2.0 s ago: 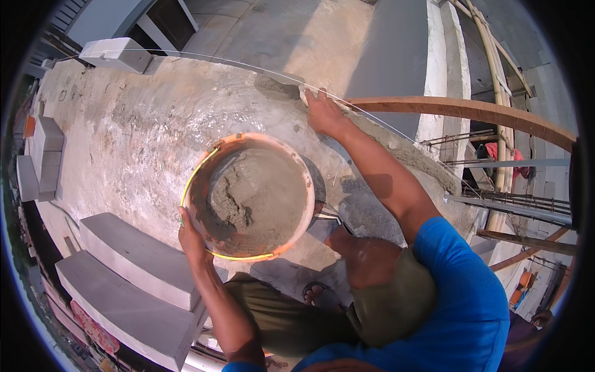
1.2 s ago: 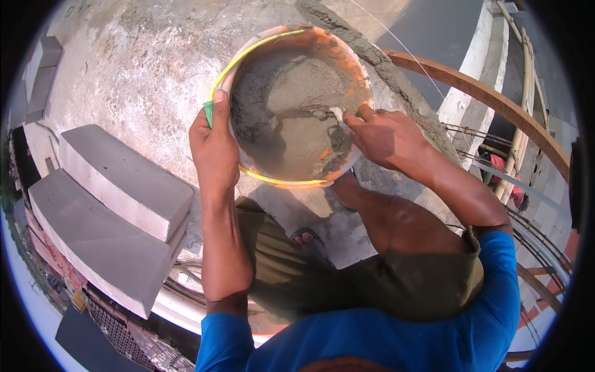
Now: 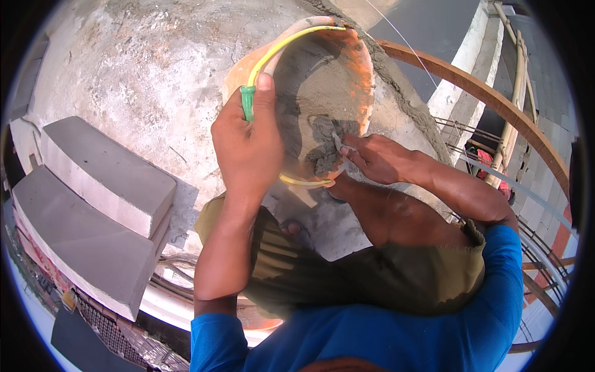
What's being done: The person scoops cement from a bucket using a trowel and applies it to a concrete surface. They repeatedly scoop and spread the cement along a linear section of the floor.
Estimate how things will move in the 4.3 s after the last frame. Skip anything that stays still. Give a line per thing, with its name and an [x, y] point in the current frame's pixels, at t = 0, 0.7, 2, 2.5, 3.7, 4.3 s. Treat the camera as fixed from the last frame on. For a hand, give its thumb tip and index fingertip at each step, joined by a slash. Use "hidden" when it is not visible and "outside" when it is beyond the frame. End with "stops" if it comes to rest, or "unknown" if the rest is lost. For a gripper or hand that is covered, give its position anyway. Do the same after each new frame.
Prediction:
orange bucket with yellow handle: [305, 100] [254, 103] [263, 105] [274, 114] [233, 116] [264, 104]
wooden-handled trowel: [335, 139] outside [324, 128] [327, 128] outside [292, 87]
left hand: [266, 76]/[269, 107] [167, 104]/[189, 115] [196, 80]/[210, 109] [236, 83]/[242, 116] [142, 131]/[171, 138] [197, 86]/[214, 107]
right hand: [346, 154]/[347, 148] outside/[333, 15] [339, 146]/[334, 126] [346, 137]/[345, 124] outside [328, 117]/[319, 94]

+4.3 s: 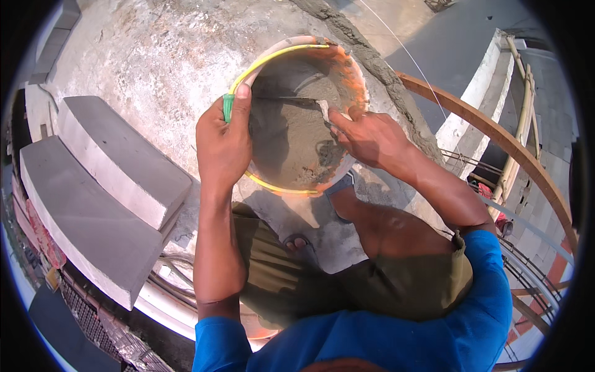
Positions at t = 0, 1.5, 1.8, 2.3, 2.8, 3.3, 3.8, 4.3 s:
orange bucket with yellow handle: [297, 115] [259, 117] [263, 120] [259, 121] [256, 120] [237, 116] [227, 110] [222, 102]
wooden-handled trowel: [319, 104] outside outside outside [350, 34] [399, 104] [428, 168] [434, 201]
left hand: [241, 89]/[249, 111] [178, 113]/[195, 132] [181, 113]/[198, 131] [175, 114]/[195, 128] [173, 111]/[193, 121] [166, 108]/[177, 111] [165, 105]/[171, 107] [161, 101]/[166, 101]
right hand: [348, 135]/[342, 113] outside/[291, 8] outside outside [353, 33]/[353, 46] [404, 109]/[397, 121] [431, 173]/[423, 177] [434, 207]/[428, 207]

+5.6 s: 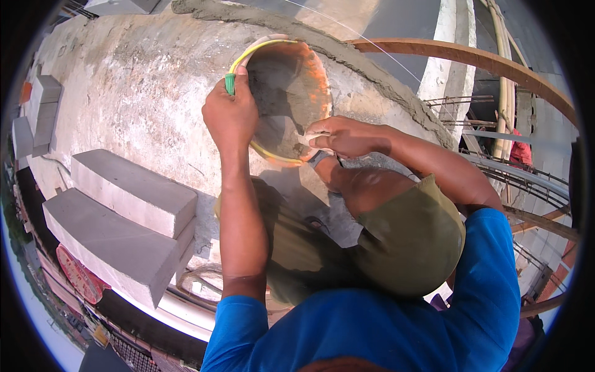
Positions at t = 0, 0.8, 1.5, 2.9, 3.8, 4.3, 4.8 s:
orange bucket with yellow handle: [282, 100] [198, 107] [195, 103] [225, 114] [241, 83] [89, 73] [65, 86]
wooden-handled trowel: [299, 138] [442, 134] [448, 140] [394, 152] [306, 91] [111, 48] [82, 64]
left hand: [243, 67]/[243, 91] [154, 123]/[156, 124] [170, 121]/[162, 124] [164, 110]/[177, 116] [213, 104]/[218, 95] [69, 108]/[68, 105] [51, 110]/[52, 108]
right hand: [316, 143]/[313, 135] [439, 138]/[433, 137] [449, 141]/[443, 133] [392, 154]/[390, 150] [301, 93]/[319, 87] [122, 13]/[136, 8] [116, 14]/outside

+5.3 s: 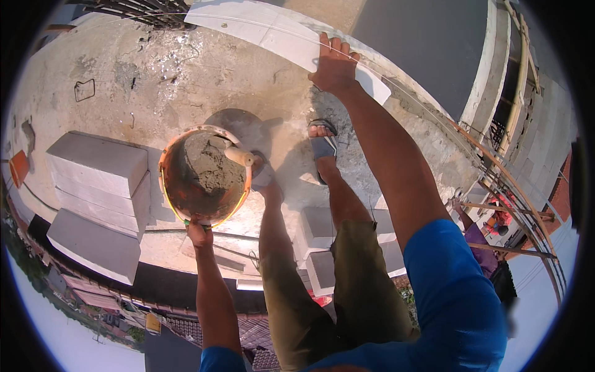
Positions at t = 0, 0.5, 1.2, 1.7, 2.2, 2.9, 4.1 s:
orange bucket with yellow handle: [205, 177] [186, 181] [202, 164] [255, 134] [277, 98] [273, 103] [234, 113]
wooden-handled trowel: [232, 153] [219, 176] [238, 144] [294, 135] [303, 118] [284, 136] [318, 135]
long light-gray concrete block: [290, 44] [342, 145] [386, 192] stops
left hand: [195, 211]/[193, 203] [169, 210]/[166, 200] [181, 201]/[176, 186] [219, 160]/[217, 162] [233, 95]/[229, 97] [239, 93]/[233, 96] [191, 110]/[187, 106]
right hand: [314, 75]/[325, 35] [369, 178]/[381, 152] [390, 193]/[393, 181] [304, 153]/[304, 134] [304, 146]/[303, 129] [288, 163]/[291, 143] [335, 145]/[327, 137]

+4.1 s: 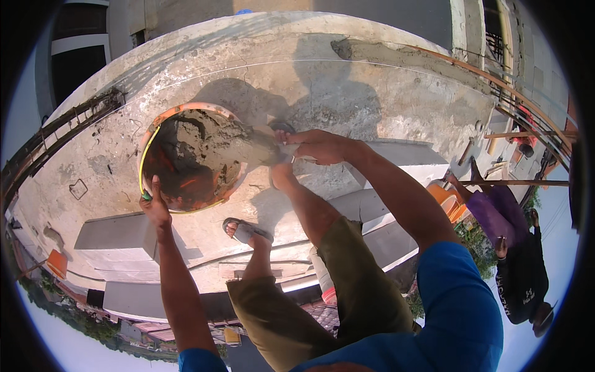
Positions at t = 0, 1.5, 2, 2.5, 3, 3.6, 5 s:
orange bucket with yellow handle: [193, 157] [192, 143] [199, 152] [196, 158] [165, 154] [166, 154] [183, 170]
wooden-handled trowel: [277, 147] [349, 70] [250, 112] [223, 174] [284, 87] [343, 62] [208, 133]
left hand: [153, 176]/[151, 171] [149, 169]/[145, 157] [160, 159]/[165, 170] [161, 165]/[170, 178] [127, 175]/[129, 168] [128, 175]/[127, 165] [149, 180]/[162, 189]
right hand: [297, 151]/[289, 143] [349, 78]/[351, 75] [268, 142]/[269, 123] [234, 181]/[231, 168] [300, 98]/[299, 87] [342, 77]/[348, 65] [232, 153]/[222, 137]

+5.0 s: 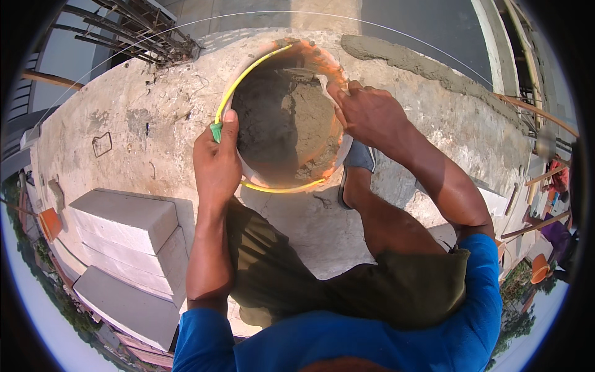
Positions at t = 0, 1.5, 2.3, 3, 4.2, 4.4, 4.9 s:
orange bucket with yellow handle: [284, 115] [204, 158] [206, 151] [207, 149] [260, 137] [259, 136] [214, 152]
wooden-handled trowel: [324, 86] [359, 58] [328, 67] [396, 76] [307, 133] [301, 142] [312, 111]
left hand: [229, 111]/[237, 141] [143, 157]/[154, 161] [145, 152]/[156, 153] [145, 151]/[155, 149] [225, 124]/[225, 155] [223, 118]/[225, 148] [150, 163]/[162, 166]
right hand: [349, 117]/[340, 96] [372, 65]/[374, 70] [342, 76]/[347, 75] [397, 76]/[396, 86] [324, 144]/[322, 132] [314, 157]/[311, 145] [332, 104]/[327, 110]

